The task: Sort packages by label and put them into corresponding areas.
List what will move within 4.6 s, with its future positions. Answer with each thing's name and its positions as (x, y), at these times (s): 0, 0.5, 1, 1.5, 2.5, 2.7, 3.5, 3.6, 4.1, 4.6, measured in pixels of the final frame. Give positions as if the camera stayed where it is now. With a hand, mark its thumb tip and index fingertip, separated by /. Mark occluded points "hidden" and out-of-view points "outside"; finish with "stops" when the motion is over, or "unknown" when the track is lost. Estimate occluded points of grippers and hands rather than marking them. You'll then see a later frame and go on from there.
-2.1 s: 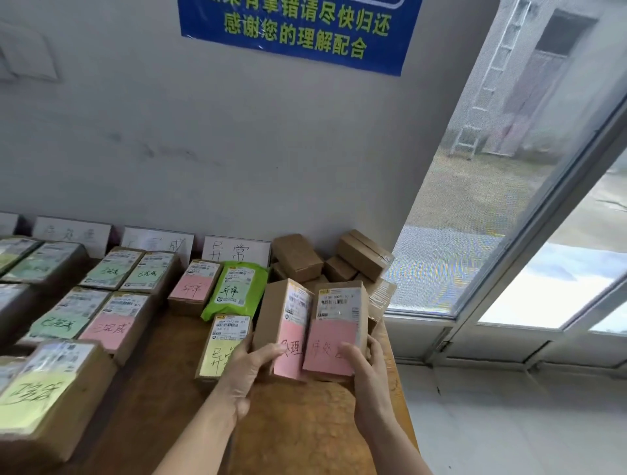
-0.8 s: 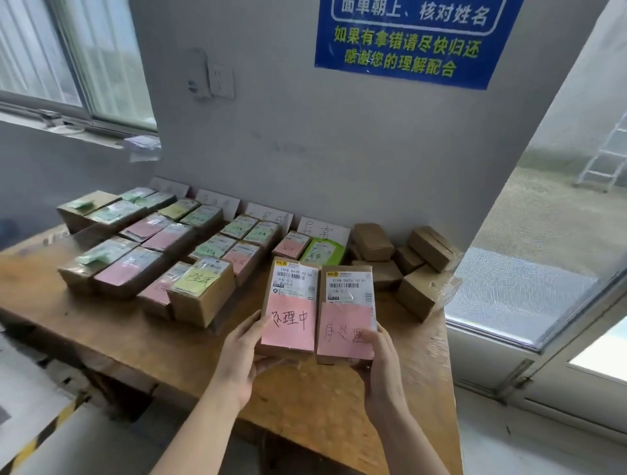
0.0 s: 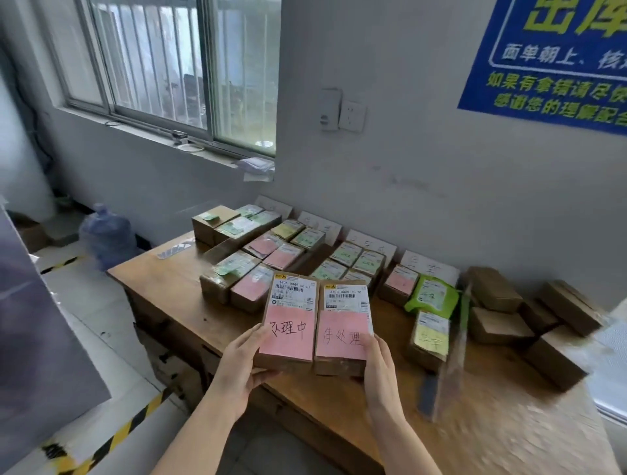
box with pink 处理中 note: (289, 321) (205, 297) (205, 239) (226, 215) (228, 204) (224, 202) (183, 232) (180, 236) (182, 240) (179, 231)
box with pink 待处理 note: (343, 327) (261, 295) (251, 247) (272, 228) (291, 223) (284, 215) stops
left hand: (270, 326)/(279, 323) (187, 298)/(200, 300) (191, 239)/(198, 243) (214, 214)/(220, 218) (215, 198)/(223, 208) (211, 198)/(220, 206) (171, 232)/(174, 232) (170, 236)/(174, 238) (168, 244)/(169, 237) (179, 235)/(187, 225)
right hand: (361, 332)/(359, 332) (266, 291)/(276, 292) (253, 247)/(261, 246) (269, 222)/(279, 230) (288, 220)/(294, 227) (277, 213)/(290, 215) (171, 236)/(194, 241) (169, 241)/(191, 246) (174, 251)/(181, 246) (187, 241)/(205, 236)

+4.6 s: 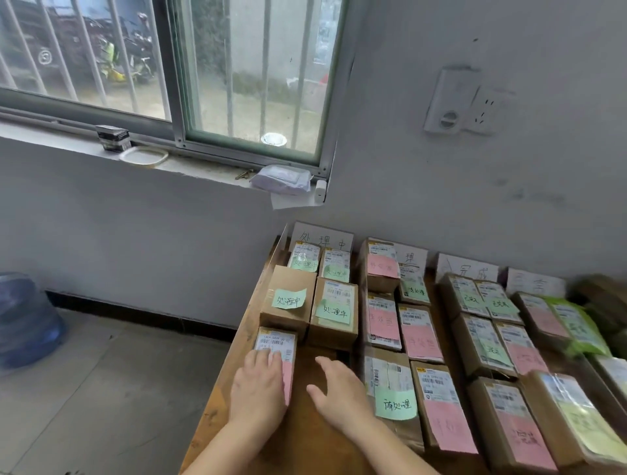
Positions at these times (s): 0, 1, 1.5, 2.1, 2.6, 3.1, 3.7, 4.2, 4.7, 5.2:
slim box with green 异常 note: hidden (620, 298) (620, 298) (620, 298) (620, 298) (621, 294) outside outside outside outside
left hand: (284, 373)/(280, 342) outside/(617, 397) outside outside outside outside/(625, 292) outside outside outside outside
right hand: (307, 380)/(316, 350) outside outside outside outside outside outside outside outside outside

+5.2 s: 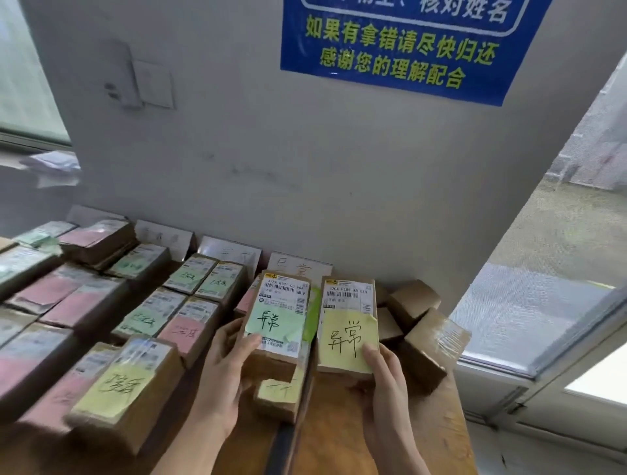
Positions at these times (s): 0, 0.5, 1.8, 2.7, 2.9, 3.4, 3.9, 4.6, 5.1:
slim box with green 异常 note: (276, 323) (235, 352) (240, 357) stops
box with yellow 异常 note: (347, 328) (283, 364) (228, 410) (204, 452) (201, 453) (204, 428) stops
box with green 处理中 note: (388, 325) (388, 325) (388, 325) (388, 325) (388, 325) (388, 325) (388, 325) (373, 328) (373, 336)
left hand: (263, 338)/(254, 322) (220, 354)/(212, 346) (212, 462)/(201, 410) outside/(167, 454) outside/(173, 466) (245, 417)/(263, 373) (374, 369)/(378, 334) (372, 343)/(371, 305) (378, 349)/(371, 320)
right hand: (358, 348)/(358, 341) (277, 378)/(293, 374) (225, 434)/(244, 424) outside/(224, 457) outside/(229, 437) (321, 414)/(343, 373) (427, 374)/(440, 348) (412, 339)/(445, 325) (406, 335)/(443, 324)

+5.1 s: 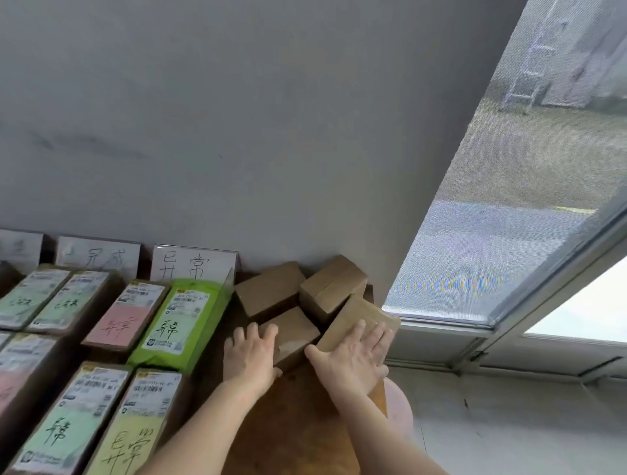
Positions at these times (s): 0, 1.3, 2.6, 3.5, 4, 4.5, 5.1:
box with green 处理中 note: (287, 337) (266, 431) (254, 389) (236, 402) (81, 425) outside outside
wide taped box with green 异常 note: (359, 332) (317, 456) (325, 474) (306, 419) (148, 468) outside outside
left hand: (283, 362)/(274, 324) outside/(229, 430) (250, 438)/(219, 417) (224, 451)/(200, 423) outside outside outside
right hand: (312, 343)/(364, 317) outside/(355, 416) (322, 472)/(358, 436) (301, 450)/(328, 405) outside/(198, 459) outside outside

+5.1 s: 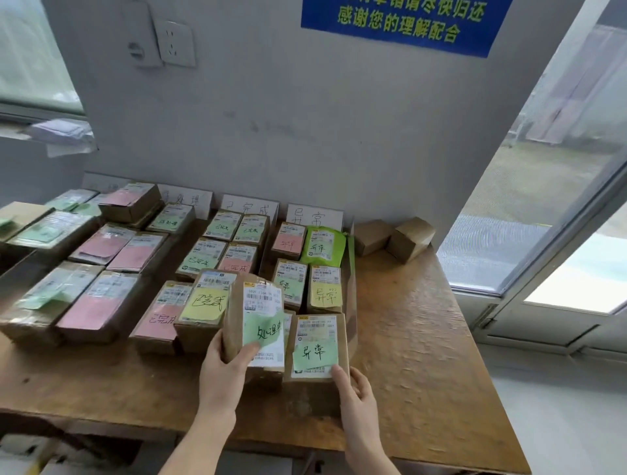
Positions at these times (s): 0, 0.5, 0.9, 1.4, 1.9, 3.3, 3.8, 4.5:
box with green 处理中 note: (256, 326) (260, 322) (267, 318) (198, 326) (4, 333) outside outside outside
wide taped box with green 异常 note: (315, 357) (316, 348) (322, 339) stops
left hand: (259, 341)/(234, 324) (262, 337)/(236, 317) (269, 333)/(243, 311) (182, 356)/(181, 333) outside outside outside outside
right hand: (331, 365)/(346, 367) (327, 360)/(337, 371) (295, 324)/(307, 331) (204, 349)/(222, 332) (16, 351)/(52, 333) outside outside/(15, 296) outside

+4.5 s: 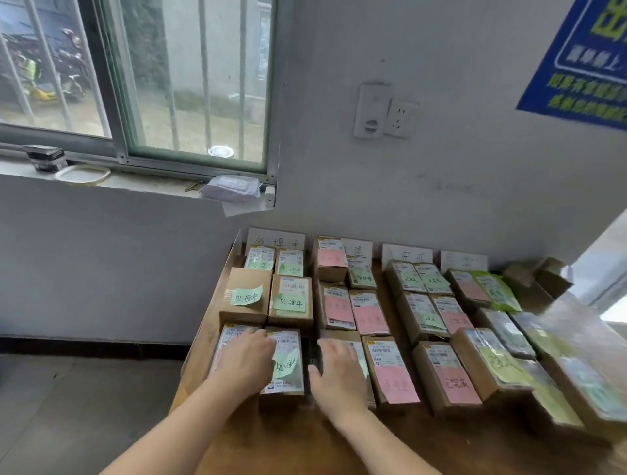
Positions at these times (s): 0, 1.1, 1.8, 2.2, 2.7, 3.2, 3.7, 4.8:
box with yellow 处理中 note: (522, 275) (522, 275) (522, 275) (522, 275) (522, 275) (520, 274) (556, 287) (577, 309)
small box with yellow note: (554, 276) (554, 276) (554, 276) (554, 276) (554, 276) (549, 272) (577, 289) (624, 329)
left hand: (277, 353)/(275, 341) (579, 360)/(561, 339) (619, 317)/(605, 305) (589, 301)/(576, 296) (552, 287)/(540, 281) (524, 289)/(514, 266) (566, 288)/(533, 281) (587, 317)/(560, 313)
right hand: (310, 357)/(316, 333) outside outside (614, 316)/(607, 306) (572, 289)/(563, 275) (540, 274)/(536, 267) (586, 282)/(581, 268) outside/(619, 310)

